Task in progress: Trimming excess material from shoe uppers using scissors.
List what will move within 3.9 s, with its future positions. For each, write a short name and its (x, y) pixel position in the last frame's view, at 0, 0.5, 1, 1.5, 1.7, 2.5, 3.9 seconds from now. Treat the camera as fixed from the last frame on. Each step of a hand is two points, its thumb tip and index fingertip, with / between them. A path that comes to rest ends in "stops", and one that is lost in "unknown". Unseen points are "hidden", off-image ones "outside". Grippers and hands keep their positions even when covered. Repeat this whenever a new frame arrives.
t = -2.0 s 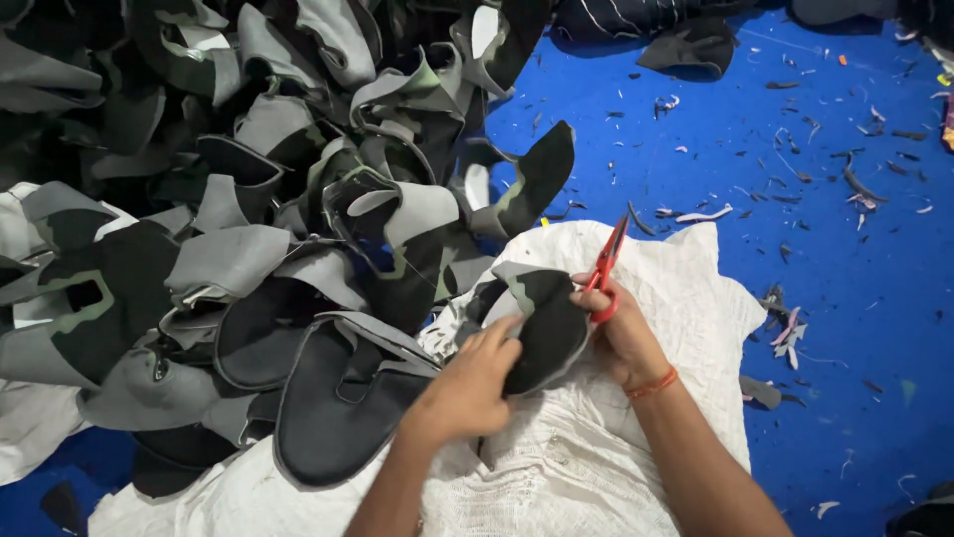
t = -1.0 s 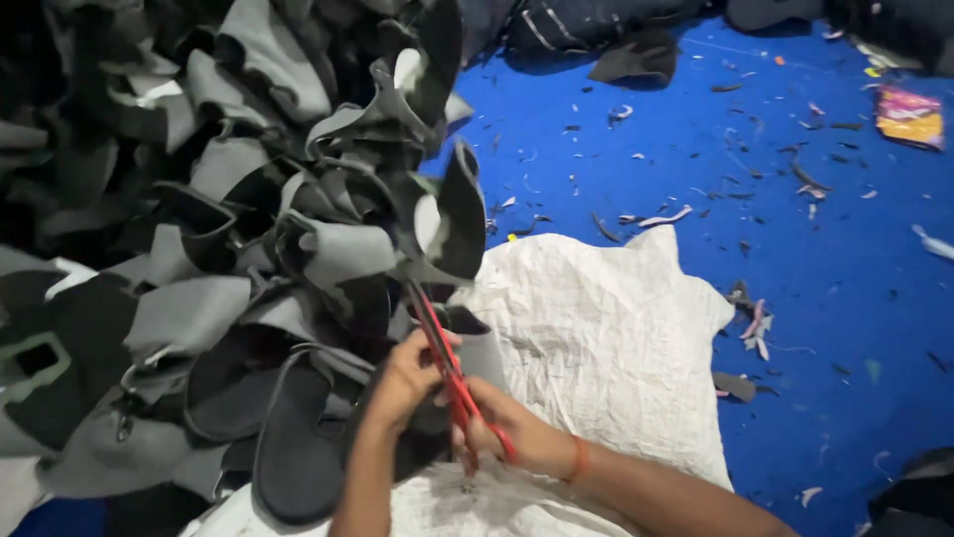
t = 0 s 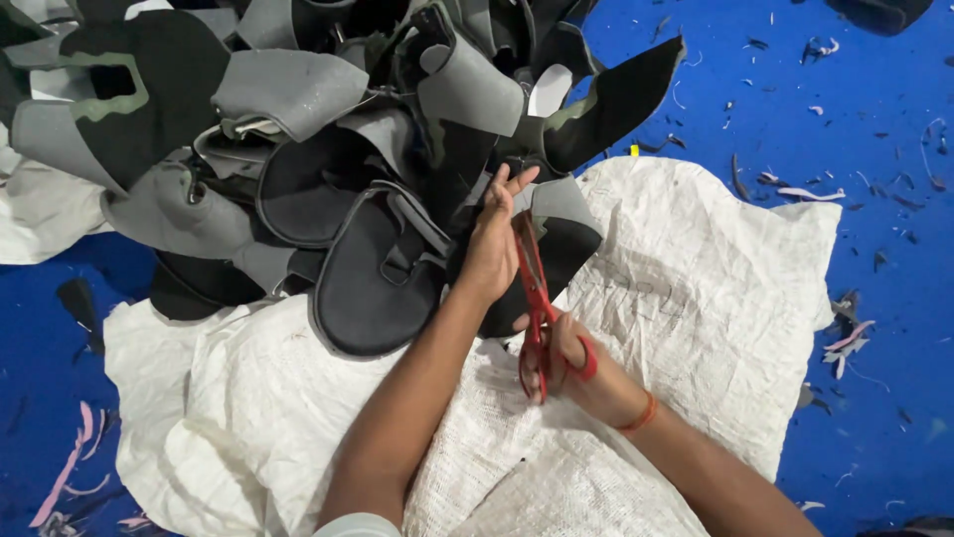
red-handled scissors: (537, 303) (545, 287) (551, 278) (562, 274) (561, 273) (560, 278) (534, 279)
left hand: (493, 187)/(511, 165) (496, 187)/(518, 164) (498, 186)/(530, 167) (522, 186)/(533, 161) (538, 202)/(531, 170) (539, 226)/(536, 203) (506, 187)/(511, 185)
right hand: (569, 310)/(518, 329) (547, 307)/(528, 318) (568, 291)/(535, 308) (585, 279)/(550, 302) (596, 271)/(547, 299) (592, 267)/(546, 300) (566, 277)/(523, 309)

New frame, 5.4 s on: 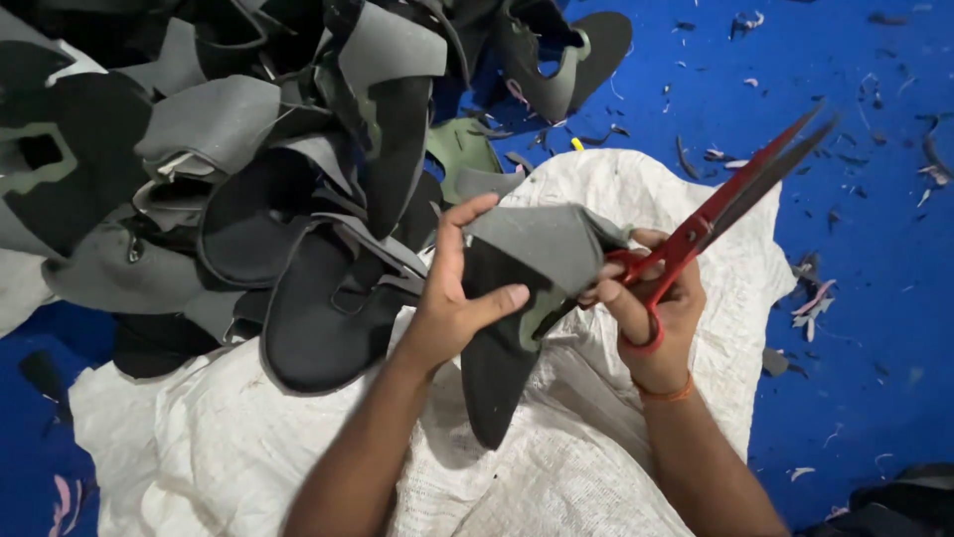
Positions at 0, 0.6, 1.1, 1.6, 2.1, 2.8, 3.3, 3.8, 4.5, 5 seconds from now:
red-handled scissors: (693, 234) (628, 282) (504, 331) (520, 319) (527, 319) (579, 283) (546, 385) (550, 375) (560, 360) (535, 357)
grey and black shoe upper: (522, 291) (512, 261) (399, 229) (415, 226) (415, 192) (496, 293) (407, 272) (425, 287) (422, 281) (409, 279)
left hand: (527, 295)/(496, 203) (493, 298)/(507, 251) (406, 258)/(404, 227) (424, 256)/(424, 228) (431, 274)/(425, 263) (489, 304)/(498, 262) (367, 264)/(391, 224) (393, 281)/(420, 249) (393, 279)/(408, 240) (391, 279)/(401, 239)
right hand: (606, 287)/(638, 237) (564, 322)/(583, 280) (527, 406)/(472, 345) (527, 396)/(493, 344) (517, 380)/(520, 337) (534, 332)/(550, 285) (661, 428)/(517, 438) (621, 405)/(540, 417) (572, 403)/(535, 389) (578, 424)/(523, 404)

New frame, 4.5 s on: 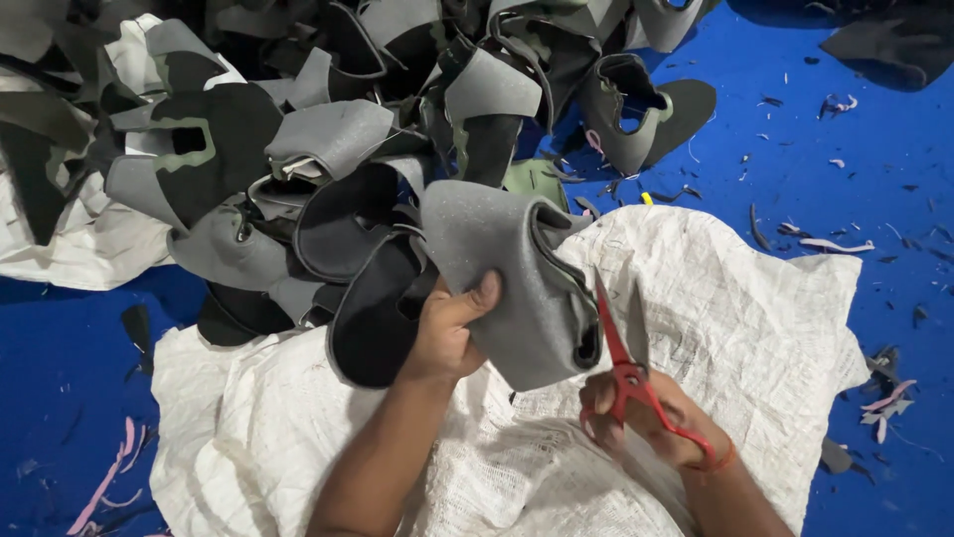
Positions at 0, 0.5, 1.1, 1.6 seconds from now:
red-handled scissors: (629, 377) (608, 369) (606, 374) (714, 346)
grey and black shoe upper: (510, 283) (499, 279) (502, 267) (509, 227)
left hand: (487, 277)/(501, 246) (486, 275)/(496, 243) (515, 293)/(495, 228) (517, 282)/(526, 258)
right hand: (639, 418)/(599, 403) (647, 436)/(589, 412) (669, 446)/(569, 406) (680, 390)/(665, 368)

